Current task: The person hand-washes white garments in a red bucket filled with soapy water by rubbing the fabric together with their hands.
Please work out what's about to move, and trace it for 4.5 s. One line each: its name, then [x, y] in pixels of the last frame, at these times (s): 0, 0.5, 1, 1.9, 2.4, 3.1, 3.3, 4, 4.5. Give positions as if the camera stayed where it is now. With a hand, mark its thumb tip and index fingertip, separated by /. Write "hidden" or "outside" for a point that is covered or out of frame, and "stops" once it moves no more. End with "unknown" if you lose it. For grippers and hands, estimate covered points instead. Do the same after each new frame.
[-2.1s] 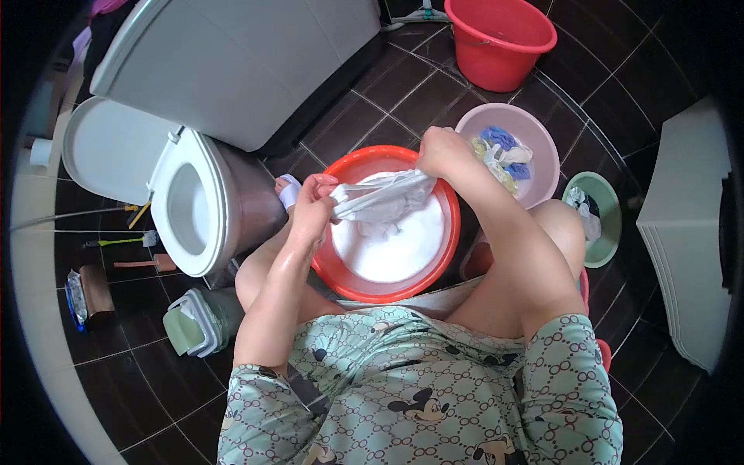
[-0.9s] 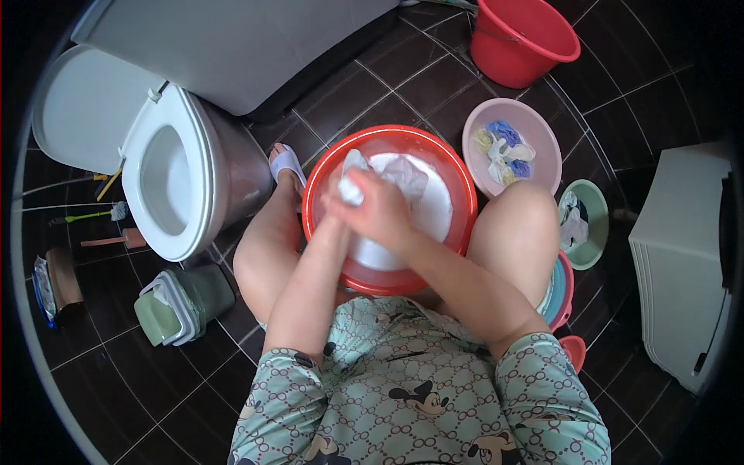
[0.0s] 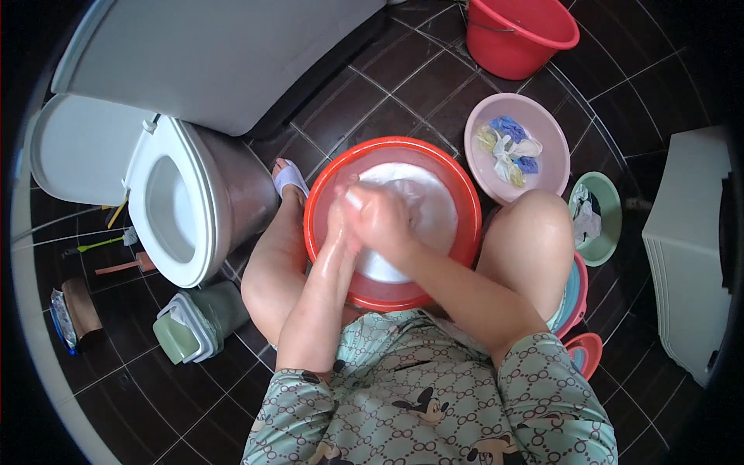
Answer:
white garment: [393, 203] [372, 192] [397, 208] [380, 208] [384, 240] [392, 211] [398, 195] [389, 224] [383, 182]
left hand: [349, 181]/[365, 180] [328, 166]/[341, 166] [360, 182]/[382, 178] [352, 174]/[352, 174] [366, 210]/[362, 208] [353, 177]/[373, 174] [364, 175]/[386, 175] [365, 175]/[385, 172] [362, 181]/[377, 174]
right hand: [343, 196]/[355, 202] [398, 128]/[385, 149] [344, 191]/[359, 198] [385, 157]/[390, 165] [389, 189]/[394, 180] [341, 197]/[359, 194] [339, 210]/[341, 197] [352, 185]/[364, 186] [344, 193]/[359, 199]

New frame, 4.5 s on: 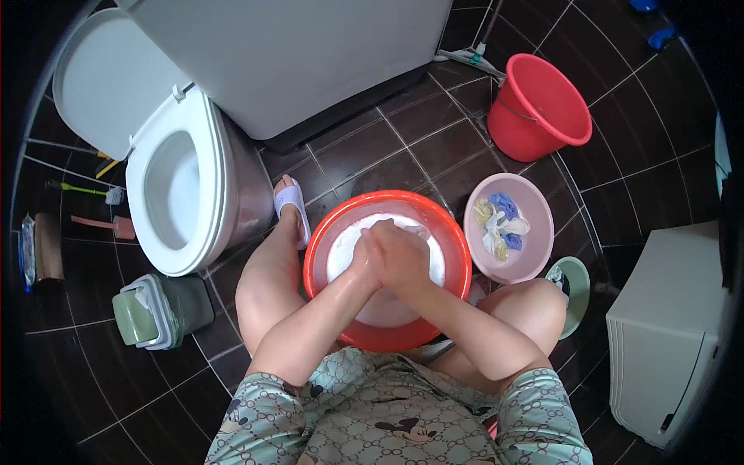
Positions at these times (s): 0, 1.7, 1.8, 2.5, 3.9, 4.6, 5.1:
white garment: [405, 232] [416, 274] [418, 269] [399, 284] [394, 287] [415, 261] [399, 278]
left hand: [381, 224]/[397, 223] [411, 214]/[424, 214] [413, 216]/[426, 217] [407, 214]/[419, 221] [403, 217]/[417, 222] [418, 222]/[426, 228] [406, 221]/[416, 226]
right hand: [373, 234]/[381, 242] [388, 227]/[402, 233] [393, 220]/[407, 229] [390, 227]/[399, 233] [388, 232]/[397, 237] [402, 215]/[409, 222] [388, 227]/[397, 233]

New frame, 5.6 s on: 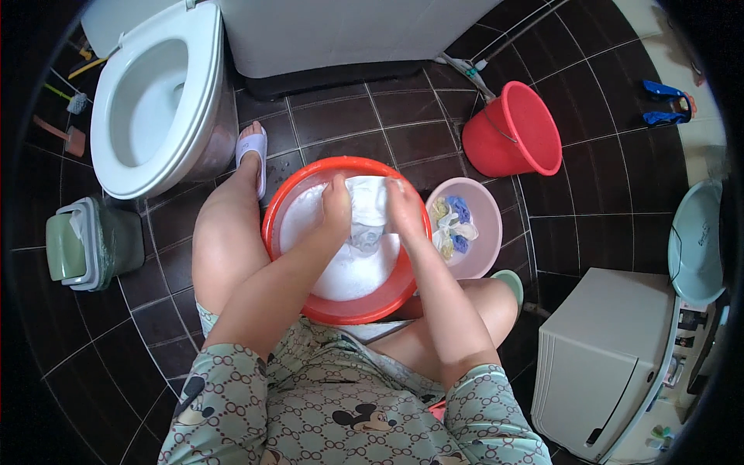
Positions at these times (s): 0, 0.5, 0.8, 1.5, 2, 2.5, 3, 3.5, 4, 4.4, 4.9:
white garment: [367, 210] [345, 257] [350, 256] [365, 251] [380, 239] [368, 249] [374, 214] [360, 229] [367, 237] [358, 252] [357, 251]
left hand: [344, 174]/[350, 180] [328, 229]/[321, 225] [334, 225]/[327, 225] [382, 186]/[392, 192] [385, 195]/[395, 200] [379, 186]/[393, 189] [376, 158]/[379, 182] [371, 170]/[380, 191] [376, 175]/[386, 188] stops
right hand: [390, 180]/[384, 186] [345, 223]/[351, 224] [354, 233]/[359, 234] [379, 190]/[380, 202] [383, 188]/[384, 199] [378, 186]/[383, 198] [403, 192]/[398, 198] [356, 217]/[369, 215] [373, 197]/[376, 204] stops

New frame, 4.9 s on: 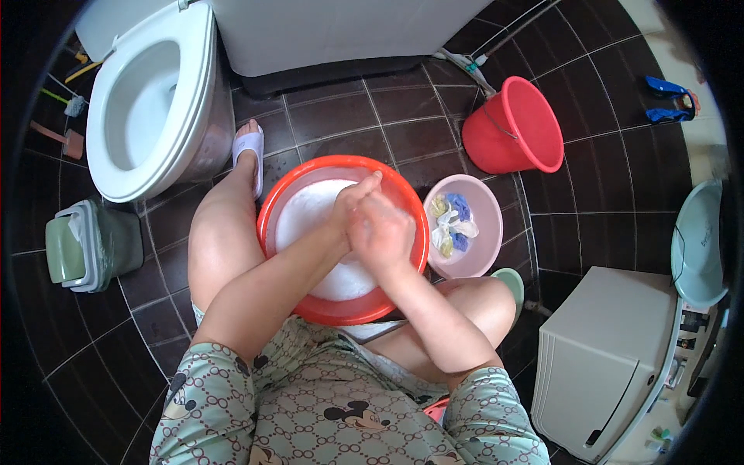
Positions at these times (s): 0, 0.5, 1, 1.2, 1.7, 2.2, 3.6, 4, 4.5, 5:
white garment: [351, 251] [386, 217] [370, 236] [364, 241] [353, 252] [364, 238] [338, 231] [343, 242] [346, 228] [365, 246]
left hand: [375, 175]/[381, 189] [389, 177]/[404, 188] [377, 171]/[388, 187] [376, 176]/[387, 188] [376, 189]/[389, 196] [376, 177]/[388, 189] [323, 221]/[317, 215] [319, 218]/[315, 214] [352, 186]/[366, 189] [372, 194]/[385, 198]
right hand: [363, 195]/[368, 206] [417, 160]/[416, 185] [372, 187]/[378, 203] [374, 188]/[384, 202] [371, 187]/[379, 202] [371, 192]/[378, 206] [345, 217]/[352, 214] [357, 217]/[359, 220] [338, 210]/[355, 213] [372, 194]/[376, 204]

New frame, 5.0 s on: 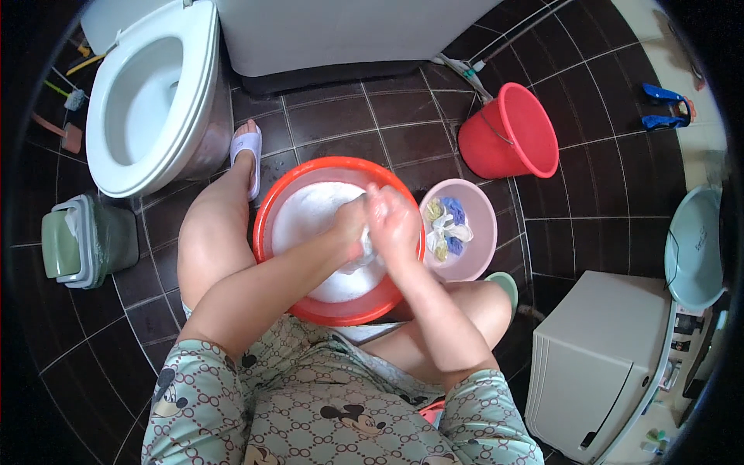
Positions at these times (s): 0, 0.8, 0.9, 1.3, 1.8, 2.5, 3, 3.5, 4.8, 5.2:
white garment: [363, 246] [373, 235] [367, 229] [355, 236] [342, 239] [351, 245] [346, 244] [349, 221] [353, 251] [367, 226]
left hand: [370, 195]/[383, 199] [374, 192]/[385, 200] [367, 193]/[376, 201] [364, 193]/[380, 202] [332, 210]/[345, 218] [352, 210]/[361, 214] [349, 202]/[363, 203] [341, 166]/[351, 182] [370, 201]/[376, 207] [368, 181]/[378, 197]
right hand: [371, 194]/[375, 205] [376, 193]/[382, 207] [359, 202]/[370, 216] [347, 212]/[358, 219] [327, 227]/[340, 230] [345, 208]/[351, 216] [345, 204]/[353, 215] [374, 201]/[372, 204] [359, 199]/[370, 218] [383, 180]/[382, 201]

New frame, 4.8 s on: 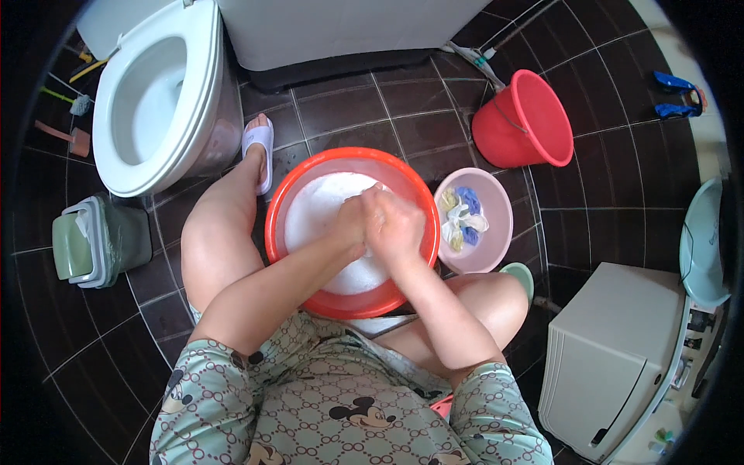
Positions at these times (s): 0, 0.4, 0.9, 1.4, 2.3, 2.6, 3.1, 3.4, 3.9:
white garment: [367, 244] [381, 218] [387, 215] [387, 220] [386, 218] [382, 216] [349, 206] [350, 226] [344, 232]
left hand: [384, 193]/[390, 199] [381, 173]/[392, 189] [384, 177]/[382, 174] [387, 188]/[382, 185] [382, 185]/[378, 181] [361, 166]/[358, 166] [334, 181]/[326, 178] [328, 203]/[324, 205] [329, 208]/[324, 211]
right hand: [373, 191]/[384, 210] [397, 172]/[396, 193] [419, 165]/[407, 193] [408, 170]/[404, 185] [405, 169]/[404, 183] [407, 171]/[404, 182] [361, 192]/[365, 180] [352, 206]/[361, 200] [357, 221]/[363, 217]

